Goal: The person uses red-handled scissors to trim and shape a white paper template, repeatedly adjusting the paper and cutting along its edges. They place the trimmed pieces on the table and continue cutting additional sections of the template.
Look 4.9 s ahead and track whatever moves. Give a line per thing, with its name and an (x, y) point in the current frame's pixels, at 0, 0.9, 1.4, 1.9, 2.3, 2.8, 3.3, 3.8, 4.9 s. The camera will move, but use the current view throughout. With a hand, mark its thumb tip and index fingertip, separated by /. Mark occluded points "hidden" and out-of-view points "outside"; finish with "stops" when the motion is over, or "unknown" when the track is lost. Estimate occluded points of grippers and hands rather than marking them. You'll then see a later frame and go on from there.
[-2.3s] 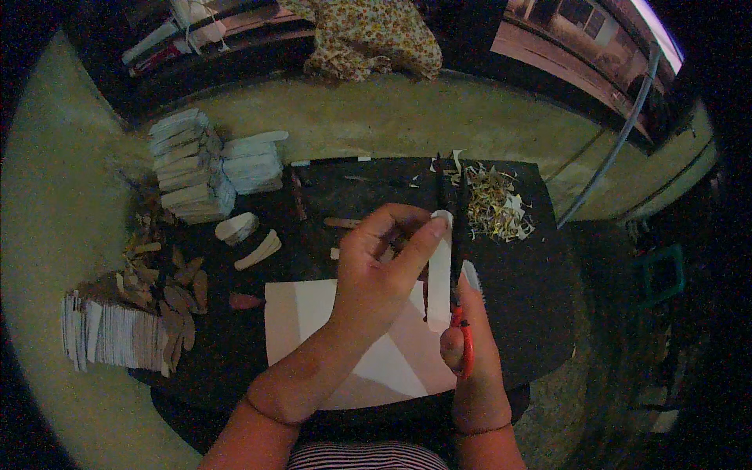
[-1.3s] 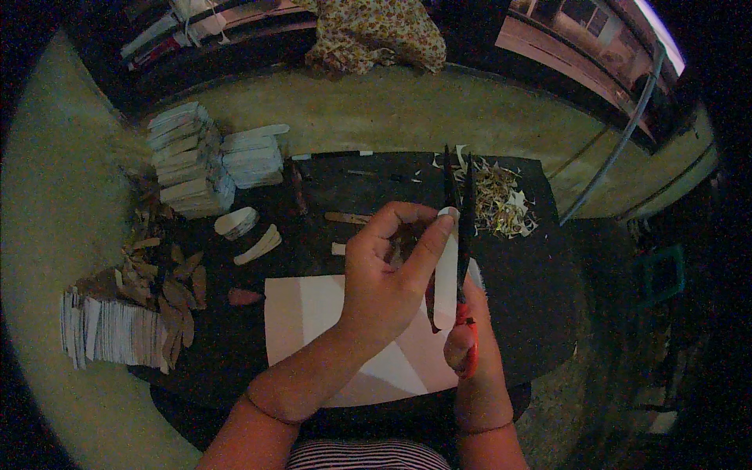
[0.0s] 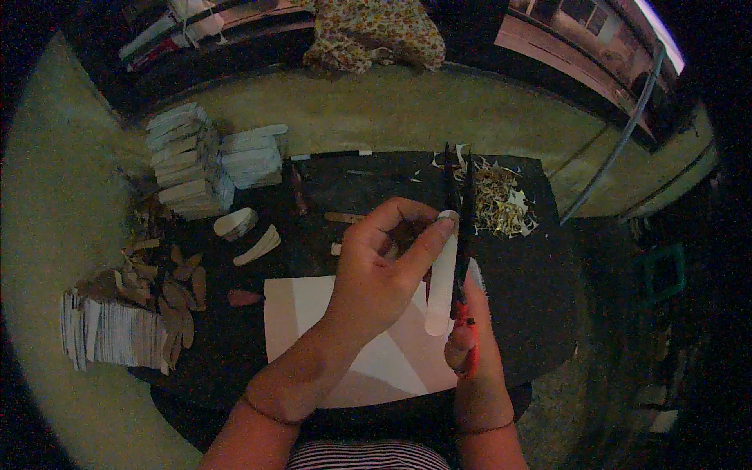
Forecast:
red-handled scissors: (462, 283) (464, 275) (446, 270) (376, 324) (365, 338) (380, 330) (376, 337) (418, 314) (410, 325)
white paper strip with rounded ends: (443, 274) (412, 247) (411, 220) (197, 282) (219, 291) (232, 285) (246, 279) stops
left hand: (448, 224)/(441, 225) (413, 205)/(411, 204) (409, 207)/(406, 200) (216, 247)/(224, 259) (225, 278)/(228, 274) (295, 252)/(290, 236) (391, 242)/(376, 229) (491, 214)/(487, 193) (375, 260)/(377, 254)
right hand: (476, 331)/(429, 268) (465, 325)/(438, 272) (414, 315)/(435, 277) (366, 354)/(394, 322) (382, 361)/(384, 330) (394, 348)/(400, 322) (393, 353)/(395, 328) (429, 338)/(433, 310) (424, 344)/(428, 315)

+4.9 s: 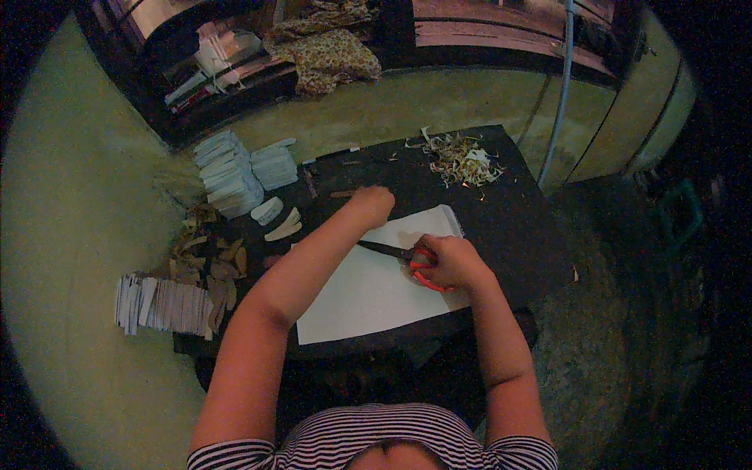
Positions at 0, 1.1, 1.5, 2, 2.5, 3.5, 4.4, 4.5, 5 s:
red-handled scissors: (409, 256) (405, 255) (406, 253) (404, 251) (406, 252) (333, 349) (323, 363) (324, 362) (307, 370)
white paper strip with drawn outline: hidden (361, 209) (362, 211) (358, 209) (339, 213) (270, 372) (297, 367) (298, 367) (280, 374)
left hand: (377, 214)/(380, 211) (357, 217)/(362, 203) (361, 215)/(363, 204) (357, 206)/(363, 200) (333, 219)/(332, 212) (262, 362)/(245, 338) (289, 344)/(279, 333) (290, 345)/(279, 334) (272, 349)/(260, 338)
right hand: (422, 271)/(423, 247) (421, 269)/(422, 247) (419, 270)/(422, 247) (420, 270)/(422, 246) (419, 270)/(419, 246) (312, 387)/(327, 334) (311, 394)/(318, 336) (312, 395)/(319, 337) (297, 406)/(307, 348)

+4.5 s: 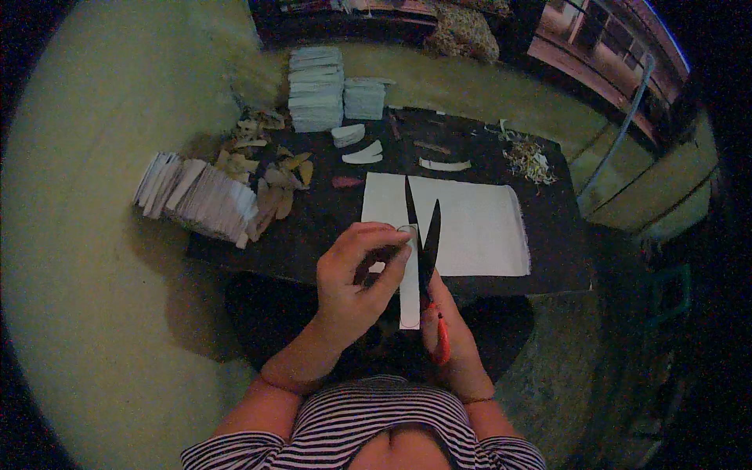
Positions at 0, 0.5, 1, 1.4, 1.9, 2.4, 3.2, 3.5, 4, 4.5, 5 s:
red-handled scissors: (425, 280) (415, 283) (410, 283) (407, 282) (401, 282) (403, 283) (398, 284) stops
white paper strip with drawn outline: (409, 277) (396, 279) (390, 280) (389, 280) (383, 282) (384, 282) (379, 285) (380, 287) (370, 267) (382, 258) (364, 269)
left hand: (405, 253)/(404, 238) (391, 251)/(390, 234) (384, 256)/(383, 235) (380, 257)/(380, 239) (378, 258)/(376, 236) (378, 260)/(376, 240) (376, 262)/(376, 241) (376, 262)/(376, 242) (376, 248)/(374, 241) (383, 252)/(380, 253) (371, 250)/(375, 246)

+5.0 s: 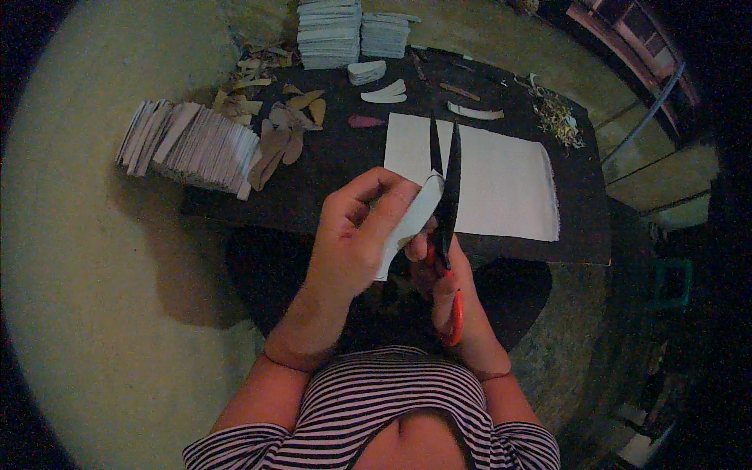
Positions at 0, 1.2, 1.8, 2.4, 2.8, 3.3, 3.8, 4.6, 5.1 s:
white paper strip with drawn outline: (408, 224) (394, 211) (391, 213) (385, 200) (381, 186) (387, 189) (382, 177) (380, 147) (383, 137)
left hand: (419, 200)/(422, 194) (428, 197)/(422, 206) (429, 196)/(421, 199) (427, 197)/(418, 192) (425, 187)/(419, 183) (430, 188)/(423, 186) (424, 188)/(422, 186) (416, 180)/(412, 177) (409, 170)/(402, 179)
right hand: (452, 272)/(413, 233) (449, 271)/(421, 228) (446, 256)/(420, 226) (451, 265)/(418, 227) (451, 267)/(416, 226) (438, 265)/(426, 223) (439, 262)/(420, 228) (437, 259)/(416, 229) (430, 264)/(413, 238)

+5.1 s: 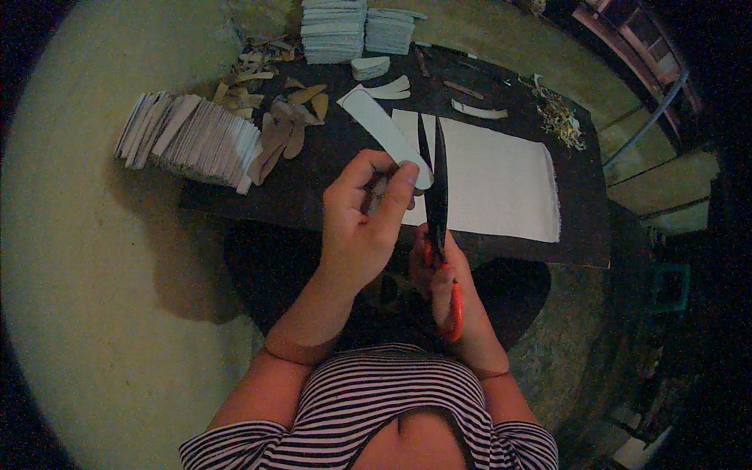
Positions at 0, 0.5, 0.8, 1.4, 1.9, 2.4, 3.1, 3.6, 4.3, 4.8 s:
red-handled scissors: (437, 239) (435, 238) (433, 238) (450, 222) (447, 218) (443, 224) (435, 232) (437, 238) stops
white paper strip with drawn outline: (387, 136) (397, 136) (394, 136) (391, 138) (391, 152) (400, 156) (388, 148) (393, 161) stops
left hand: (412, 170)/(405, 179) (416, 177)/(406, 183) (414, 176)/(404, 180) (412, 170)/(403, 172) (399, 173)/(400, 183) (404, 179)/(403, 182) (418, 185)/(404, 167) (425, 199)/(400, 161) stops
right hand: (431, 265)/(414, 237) (439, 269)/(411, 238) (426, 267)/(415, 238) (447, 237)/(425, 226) (446, 228)/(427, 224) (445, 234)/(424, 230) (443, 245)/(411, 234) (419, 272)/(415, 229) stops

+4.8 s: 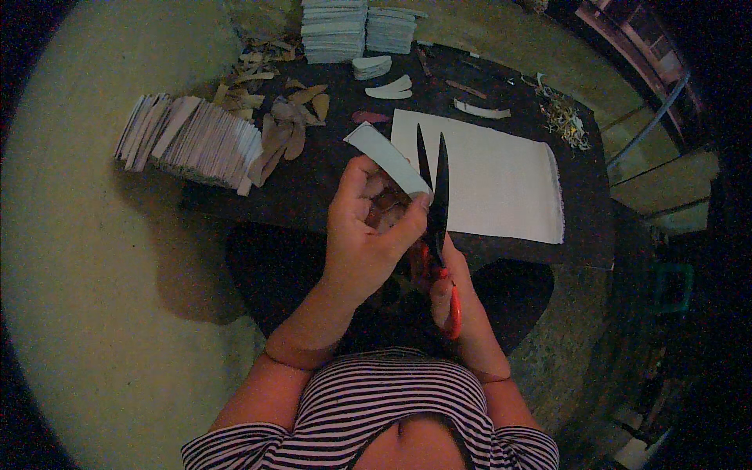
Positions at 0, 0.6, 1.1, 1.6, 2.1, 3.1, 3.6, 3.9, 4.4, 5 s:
white paper strip with drawn outline: (391, 160) (391, 148) (395, 146) (399, 142) (408, 148) (402, 149) (399, 154) (422, 145) stops
left hand: (425, 202)/(402, 162) (420, 194)/(399, 152) (422, 194)/(400, 152) (418, 190)/(398, 152) (426, 196)/(401, 153) (422, 188)/(411, 168) (410, 174)/(406, 169) (431, 193)/(416, 165) stops
right hand: (425, 273)/(414, 235) (425, 271)/(420, 236) (423, 275)/(420, 239) (432, 273)/(418, 238) (423, 263)/(418, 237) (434, 265)/(422, 240) (419, 264)/(427, 241) (426, 257)/(431, 237) (453, 270)/(421, 240) (455, 271)/(423, 243)

